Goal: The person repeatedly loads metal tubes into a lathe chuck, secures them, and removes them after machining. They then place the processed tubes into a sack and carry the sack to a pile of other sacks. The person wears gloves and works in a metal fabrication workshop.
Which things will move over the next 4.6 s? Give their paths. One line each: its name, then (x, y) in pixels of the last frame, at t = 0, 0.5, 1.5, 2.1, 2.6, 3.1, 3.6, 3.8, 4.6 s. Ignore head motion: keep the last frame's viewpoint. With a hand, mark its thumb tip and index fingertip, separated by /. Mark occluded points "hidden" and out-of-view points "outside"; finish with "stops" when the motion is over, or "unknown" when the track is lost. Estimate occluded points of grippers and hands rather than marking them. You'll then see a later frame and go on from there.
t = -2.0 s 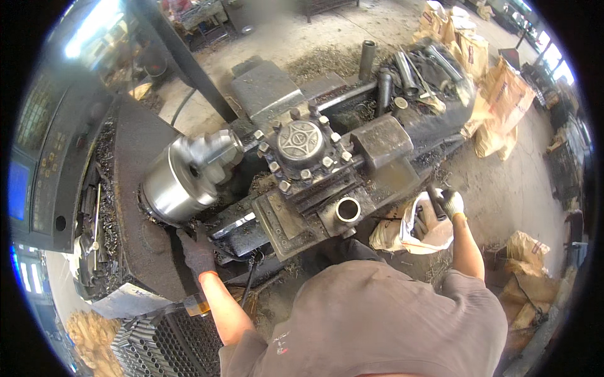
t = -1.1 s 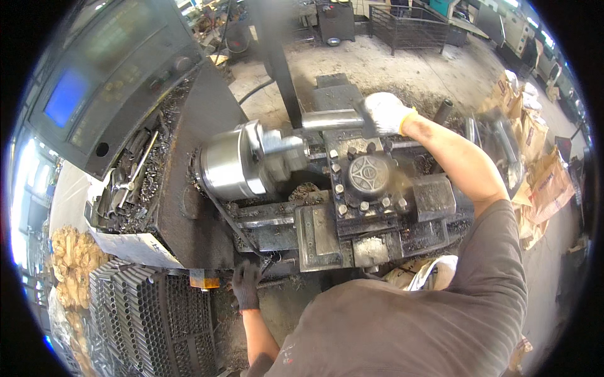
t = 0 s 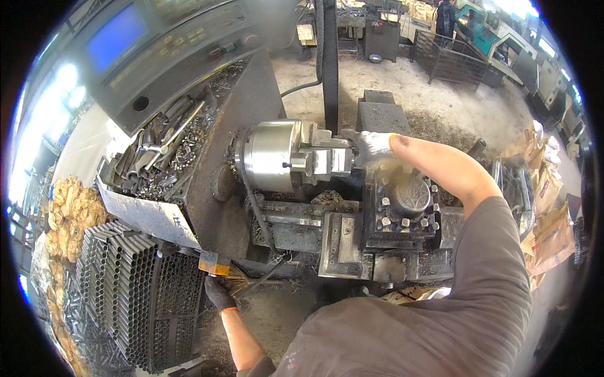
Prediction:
steel tube: hidden hidden hidden hidden hidden hidden (81, 271) (81, 271) (106, 308)
steel tube: hidden hidden hidden hidden hidden hidden (81, 266) (81, 266) (106, 301)
left hand: (209, 274)/(215, 274) (214, 225)/(197, 211) (279, 372)/(279, 371) outside outside outside (130, 334)/(122, 337) stops
right hand: (356, 160)/(340, 131) (495, 232)/(498, 228) (376, 246)/(378, 246) (278, 307)/(281, 304) (270, 323)/(269, 321) (203, 330)/(202, 326) (94, 278)/(90, 266) (88, 273)/(85, 262) (114, 304)/(121, 306)

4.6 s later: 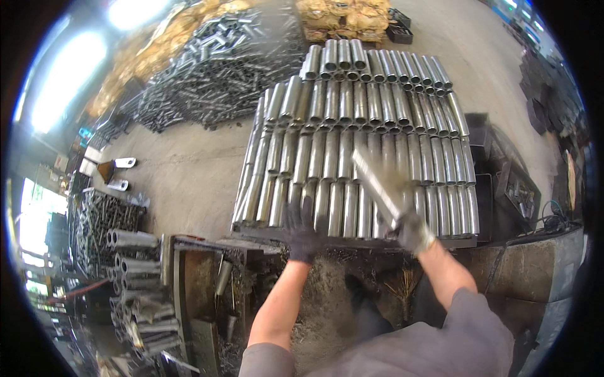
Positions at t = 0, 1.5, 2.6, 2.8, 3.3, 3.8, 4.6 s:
steel tube: (375, 188) outside outside outside outside outside outside
steel tube: (389, 184) outside stops
left hand: (324, 222)/(306, 204) outside outside outside outside outside outside
right hand: (392, 210)/(381, 208) outside outside outside outside outside outside

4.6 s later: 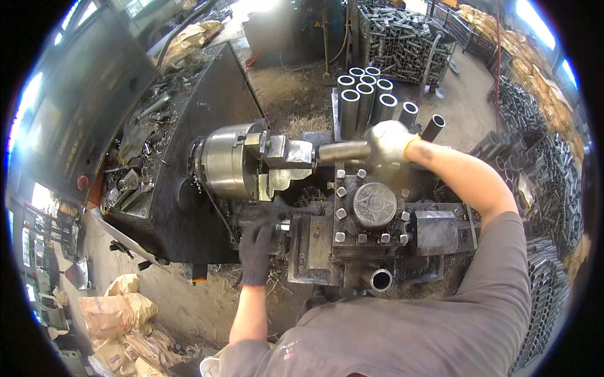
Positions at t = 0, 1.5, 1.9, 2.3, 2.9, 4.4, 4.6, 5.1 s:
steel tube: hidden (470, 153) (373, 331) (323, 333) outside outside stops
steel tube: (345, 151) (317, 157) (317, 157) (317, 157) hidden hidden hidden hidden
left hand: (268, 229)/(264, 218) (112, 152)/(92, 143) (261, 291)/(255, 285) outside outside outside/(366, 375) (370, 372)/(371, 371) outside
right hand: (366, 162)/(374, 147) (469, 157)/(471, 145) (364, 343)/(349, 333) (323, 347)/(312, 334) outside unknown

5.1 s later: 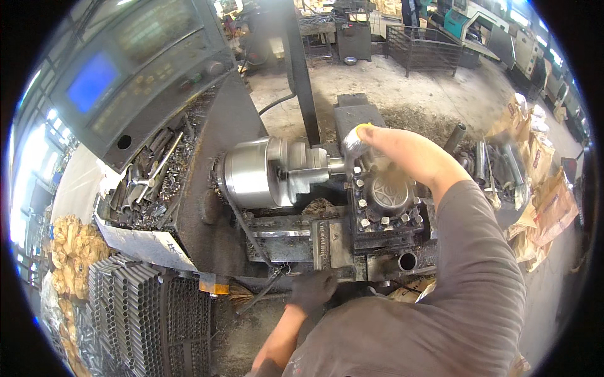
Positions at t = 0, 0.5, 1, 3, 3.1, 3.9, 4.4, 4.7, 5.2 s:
steel tube: (335, 166) (414, 129) (459, 246) hidden hidden hidden hidden hidden hidden
steel plug gauge with wide head: hidden hidden (469, 191) (468, 194) (468, 195) (350, 287) outside outside outside
left hand: (327, 279)/(322, 276) (325, 252)/(321, 243) (331, 262)/(331, 254) (205, 117)/(186, 94) (204, 115)/(187, 92) (315, 372)/(313, 372) outside outside outside
right hand: (347, 173)/(348, 170) (417, 151)/(418, 143) (448, 272)/(452, 259) (460, 193)/(466, 190) (461, 193)/(467, 190) (356, 297)/(343, 289) outside outside outside

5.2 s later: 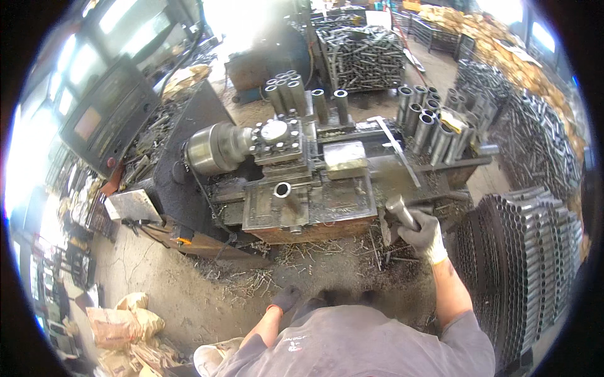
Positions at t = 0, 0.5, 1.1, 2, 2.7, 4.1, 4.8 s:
steel tube: (250, 140) (250, 140) (250, 140) hidden hidden (277, 136) hidden
steel plug gauge with wide head: (403, 214) (278, 101) (275, 109) (274, 120) (273, 110) hidden hidden
left hand: (299, 292)/(297, 291) (212, 258)/(208, 260) (203, 242)/(209, 241) (270, 113)/(272, 114) (267, 145)/(269, 141) (261, 147)/(263, 136) (262, 149)/(262, 132)
right hand: (402, 228)/(402, 217) (277, 117)/(281, 116) (272, 123)/(275, 123) (271, 135)/(272, 128) (273, 123)/(274, 125) (301, 144)/(301, 145) (332, 139)/(334, 134)

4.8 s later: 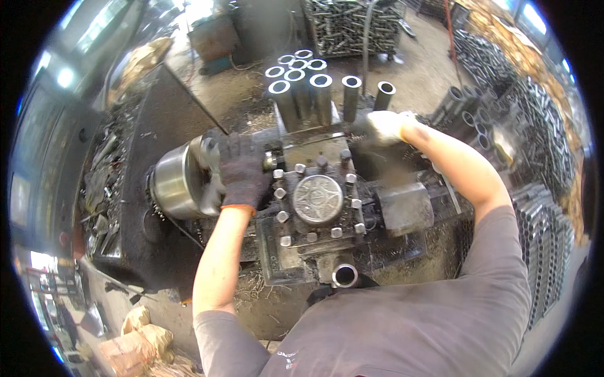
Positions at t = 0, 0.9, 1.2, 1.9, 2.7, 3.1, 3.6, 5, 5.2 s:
steel tube: hidden (322, 159) (322, 159) hidden hidden (382, 97) (309, 295) outside outside
steel tube: (343, 276) (343, 276) (341, 257) (285, 160) (258, 166) (258, 166) (258, 166) hidden hidden
left hand: (265, 170)/(261, 144) (315, 280)/(296, 253) (357, 278)/(346, 248) (198, 299)/(209, 297) (183, 304)/(191, 303) (86, 214)/(69, 211) (324, 321)/(309, 278) outside outside
right hand: (367, 154)/(364, 141) (361, 129)/(361, 114) (346, 223)/(322, 211) (317, 165)/(321, 155) (331, 153)/(335, 147) (375, 117)/(381, 93) (332, 313)/(324, 280) outside outside

